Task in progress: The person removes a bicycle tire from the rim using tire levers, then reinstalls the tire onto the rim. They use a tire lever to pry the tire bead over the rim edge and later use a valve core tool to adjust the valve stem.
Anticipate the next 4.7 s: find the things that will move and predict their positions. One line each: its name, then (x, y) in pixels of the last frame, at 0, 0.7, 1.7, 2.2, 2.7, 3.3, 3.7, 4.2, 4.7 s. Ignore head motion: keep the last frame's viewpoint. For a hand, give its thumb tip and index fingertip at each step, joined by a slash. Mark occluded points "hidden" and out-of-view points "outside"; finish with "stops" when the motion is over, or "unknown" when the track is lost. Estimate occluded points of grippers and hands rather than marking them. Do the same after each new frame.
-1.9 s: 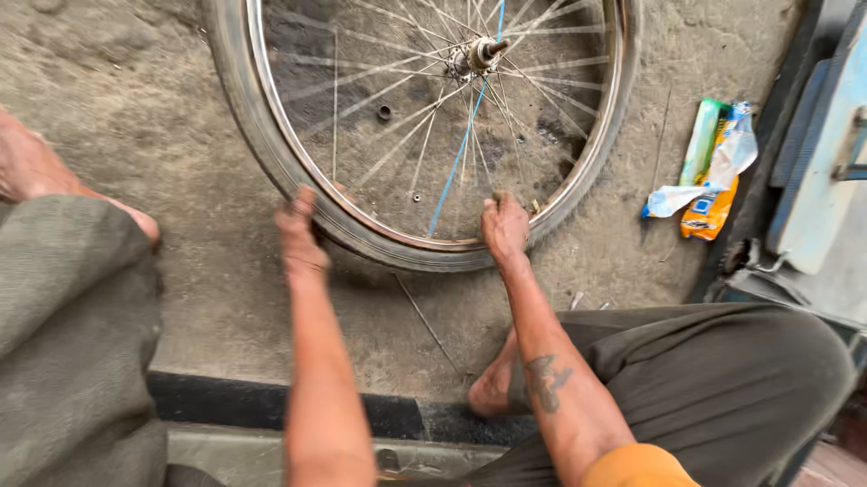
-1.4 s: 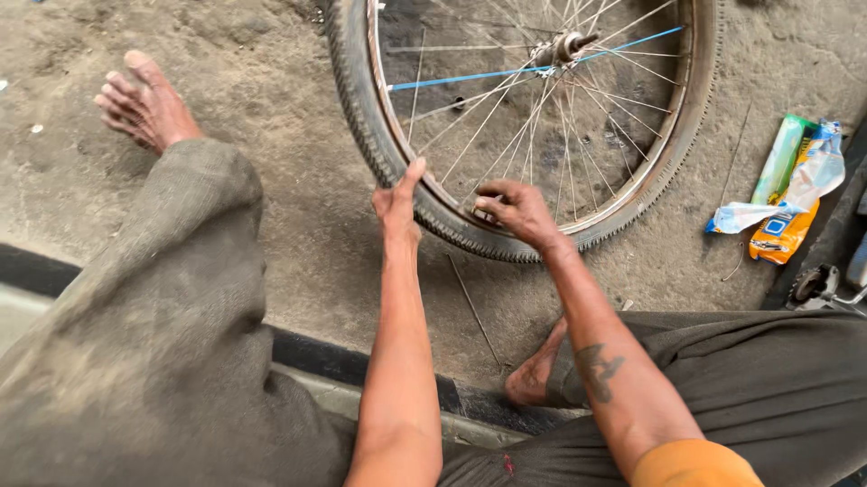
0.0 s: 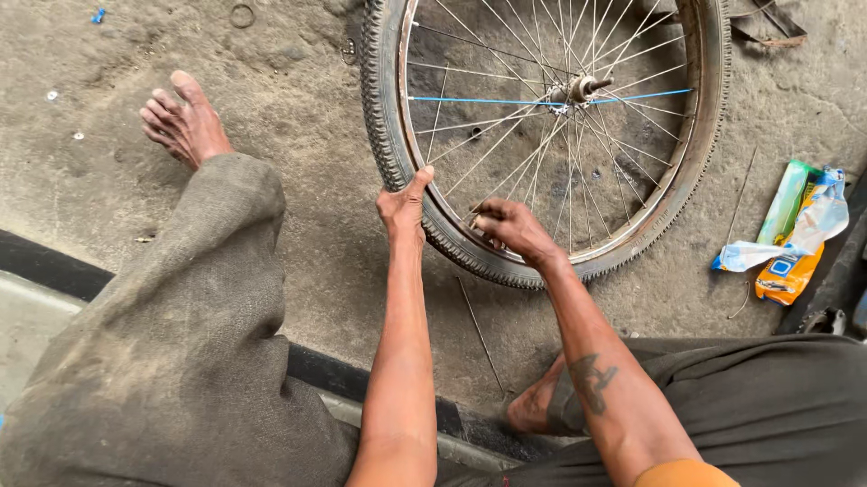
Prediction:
bicycle wheel with tire and one blue spoke: (555, 95) (555, 95) (551, 94) (543, 92) (539, 88) outside (716, 125) (773, 119) (749, 98)
left hand: (431, 165)/(410, 169) (429, 166)/(416, 164) (424, 156)/(404, 149) (432, 193)/(419, 187) (423, 172)/(406, 164) outside unknown
right hand: (474, 223)/(470, 215) (474, 216)/(476, 223) (466, 214)/(464, 215) (451, 210)/(456, 208) (503, 196)/(500, 187) (596, 167)/(577, 181) (499, 179)/(491, 167) (591, 140)/(575, 116) (444, 153)/(448, 101)

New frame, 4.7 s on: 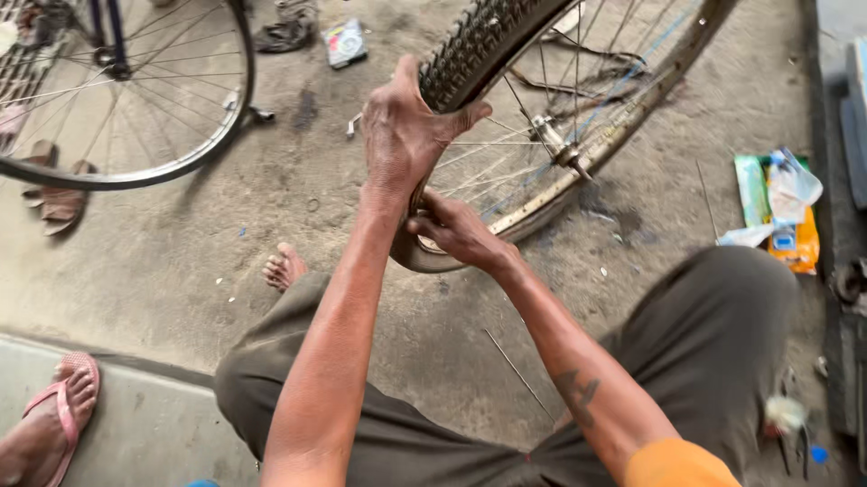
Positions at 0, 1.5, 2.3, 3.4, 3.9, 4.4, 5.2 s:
bicycle wheel with tire and one blue spoke: (549, 135) (549, 123) (542, 112) (515, 142) (508, 161) (502, 178) (541, 151)
metal tire lever: hidden hidden hidden hidden hidden (672, 359) (688, 297)
left hand: (489, 107)/(429, 69) (469, 65)/outside (466, 42)/outside (502, 31)/(441, 5) unknown
right hand: (416, 223)/(410, 197) (421, 104)/(425, 70) (427, 150)/(431, 120) (497, 142)/(503, 122) (583, 237)/(577, 226) (824, 347)/(824, 332) (654, 403)/(666, 402)

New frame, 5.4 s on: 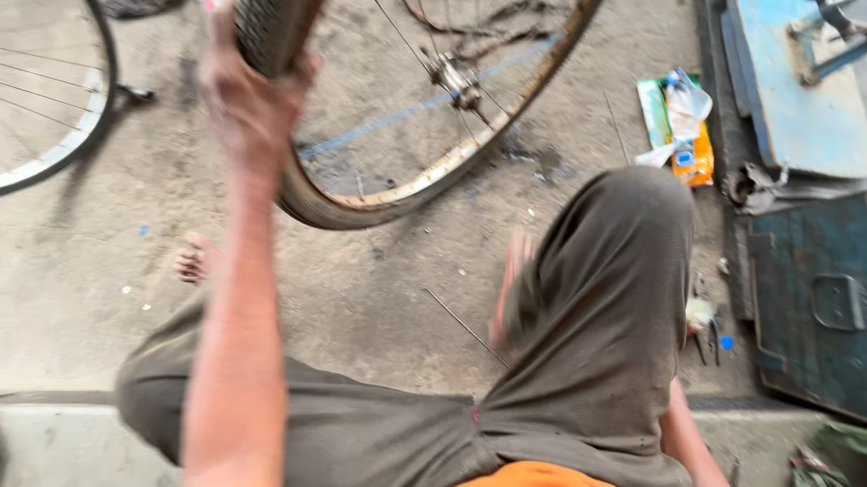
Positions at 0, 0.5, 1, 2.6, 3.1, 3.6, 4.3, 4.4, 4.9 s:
bicycle wheel with tire and one blue spoke: (447, 78) (458, 67) (440, 62) (426, 73) (411, 73) (404, 75) (412, 73) (418, 68) (417, 67)
metal tire lever: (601, 200) (605, 146) (326, 114) (225, 242) (314, 168) (297, 191) (275, 190) (274, 192) (279, 199)
left hand: (303, 61)/(227, 12) (358, 20)/outside (334, 4)/outside (283, 48)/(242, 32) (280, 52)/(254, 43) (283, 56)/(257, 47) (275, 87)/(243, 81) (279, 79)/(248, 72) (280, 80)/(254, 71)
right hand: (626, 341)/(628, 342) (611, 200)/(603, 169) (354, 139)/(329, 109) (215, 227)/(209, 226) (333, 177)/(315, 160) (294, 197)/(292, 209) (239, 220)/(236, 216) (241, 214)/(242, 205) (265, 221)/(265, 237)

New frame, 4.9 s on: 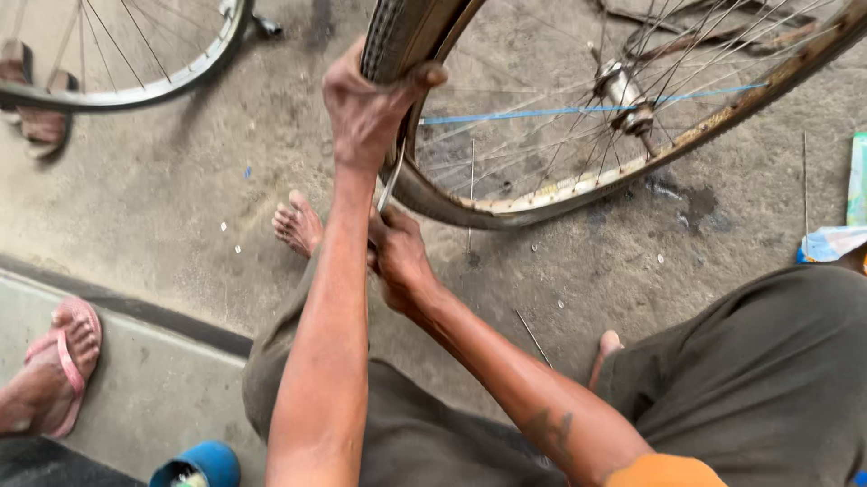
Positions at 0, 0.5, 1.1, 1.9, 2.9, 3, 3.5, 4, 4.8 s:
bicycle wheel with tire and one blue spoke: (620, 95) (622, 97) (636, 97) (629, 97) (650, 95) (651, 93) (655, 86) (646, 77) (634, 70)
metal tire lever: (390, 183) (458, 170) (456, 173) (404, 187) (419, 184) (424, 188) (432, 210) (471, 159) (450, 185)
left hand: (448, 77)/(417, 57) (454, 78)/(416, 42) (474, 91)/(437, 49) (468, 69)/(430, 42) (477, 80)/(442, 53) (475, 83)/(443, 57) (471, 78)/(436, 53) (454, 88)/(412, 80) (449, 106)/(424, 81)
right hand: (376, 211)/(372, 226) (487, 199)/(468, 168) (477, 183)/(510, 187) (363, 204)/(357, 204) (404, 198)/(390, 197) (405, 201)/(394, 201) (414, 219)/(414, 229) (477, 190)/(461, 181) (455, 196)/(453, 189)

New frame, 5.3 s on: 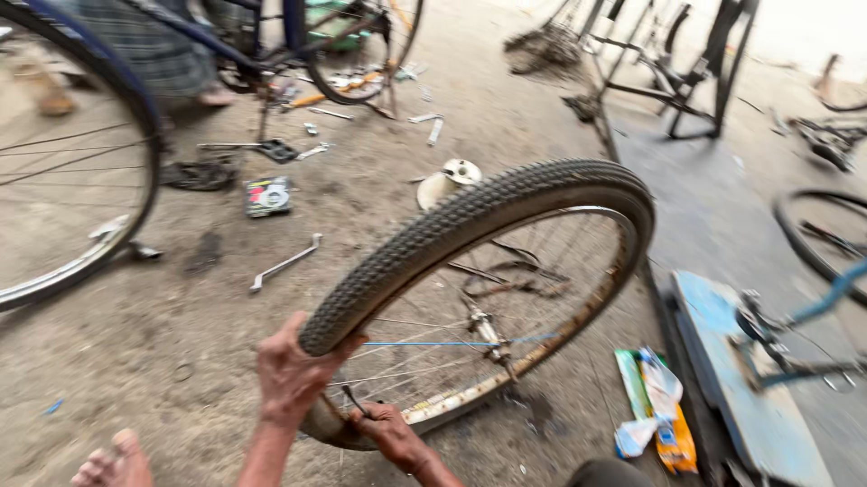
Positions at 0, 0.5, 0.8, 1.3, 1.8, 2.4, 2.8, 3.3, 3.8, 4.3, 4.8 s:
bicycle wheel with tire and one blue spoke: (481, 322) (490, 316) (483, 317) (480, 312) (483, 311) (481, 313) (488, 312) (484, 306) (489, 308) (482, 303) (469, 293)
metal tire lever: (356, 403) (358, 412) (349, 415) (381, 401) (365, 401) (344, 416) (349, 401) (352, 397) (371, 392) (364, 379) (380, 388)
left hand: (361, 337)/(325, 330) (383, 337)/(335, 332) (366, 336)/(321, 313) (375, 313)/(331, 317) (378, 321)/(332, 323) (368, 323)/(328, 318) (385, 316)/(344, 310) (386, 306)/(346, 299) (384, 316)/(339, 282) (373, 316)/(344, 306) (360, 322)/(341, 301)
right hand: (351, 426)/(349, 429) (360, 431)/(361, 434) (353, 433)/(357, 438) (369, 417)/(363, 416) (378, 435)/(360, 431) (350, 446)/(345, 444) (343, 427)/(338, 424) (360, 420)/(339, 413) (361, 414)/(362, 406) (369, 400)/(355, 394) (367, 403)/(362, 393)

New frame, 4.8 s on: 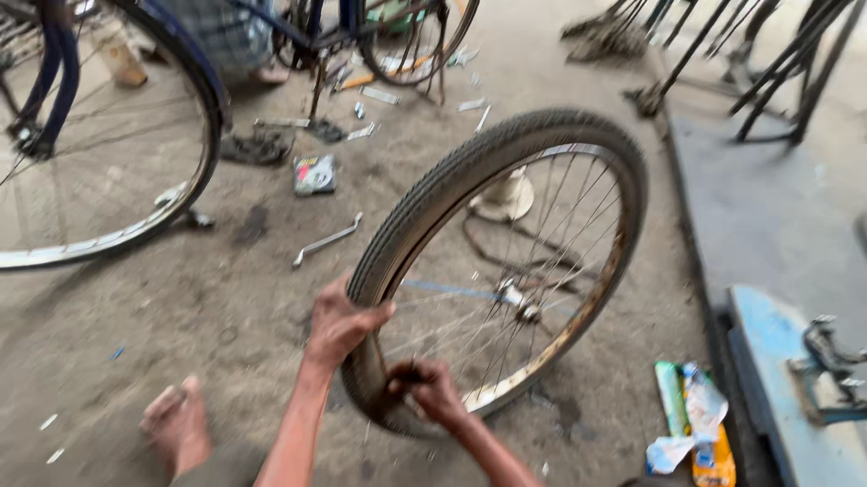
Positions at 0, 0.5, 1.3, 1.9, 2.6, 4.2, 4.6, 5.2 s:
bicycle wheel with tire and one blue spoke: (508, 287) (509, 297) (493, 288) (488, 288) (504, 305) (561, 317) (567, 312) (521, 272)
metal tire lever: (409, 372) (411, 384) (392, 366) (604, 261) (634, 236) (697, 157) (598, 385) (486, 486)
left hand: (396, 305)/(379, 283) (397, 308)/(385, 289) (384, 292)/(368, 282) (352, 332)/(357, 334) (365, 394)/(357, 353) (435, 348)/(422, 315) (463, 311)/(441, 281) (461, 248)/(445, 244)
right hand: (396, 385)/(391, 375) (404, 397)/(411, 417) (386, 397)/(385, 397) (605, 260)/(590, 253) (606, 244)/(650, 225) (685, 169)/(683, 152) (591, 378)/(586, 376) (489, 437)/(489, 445)

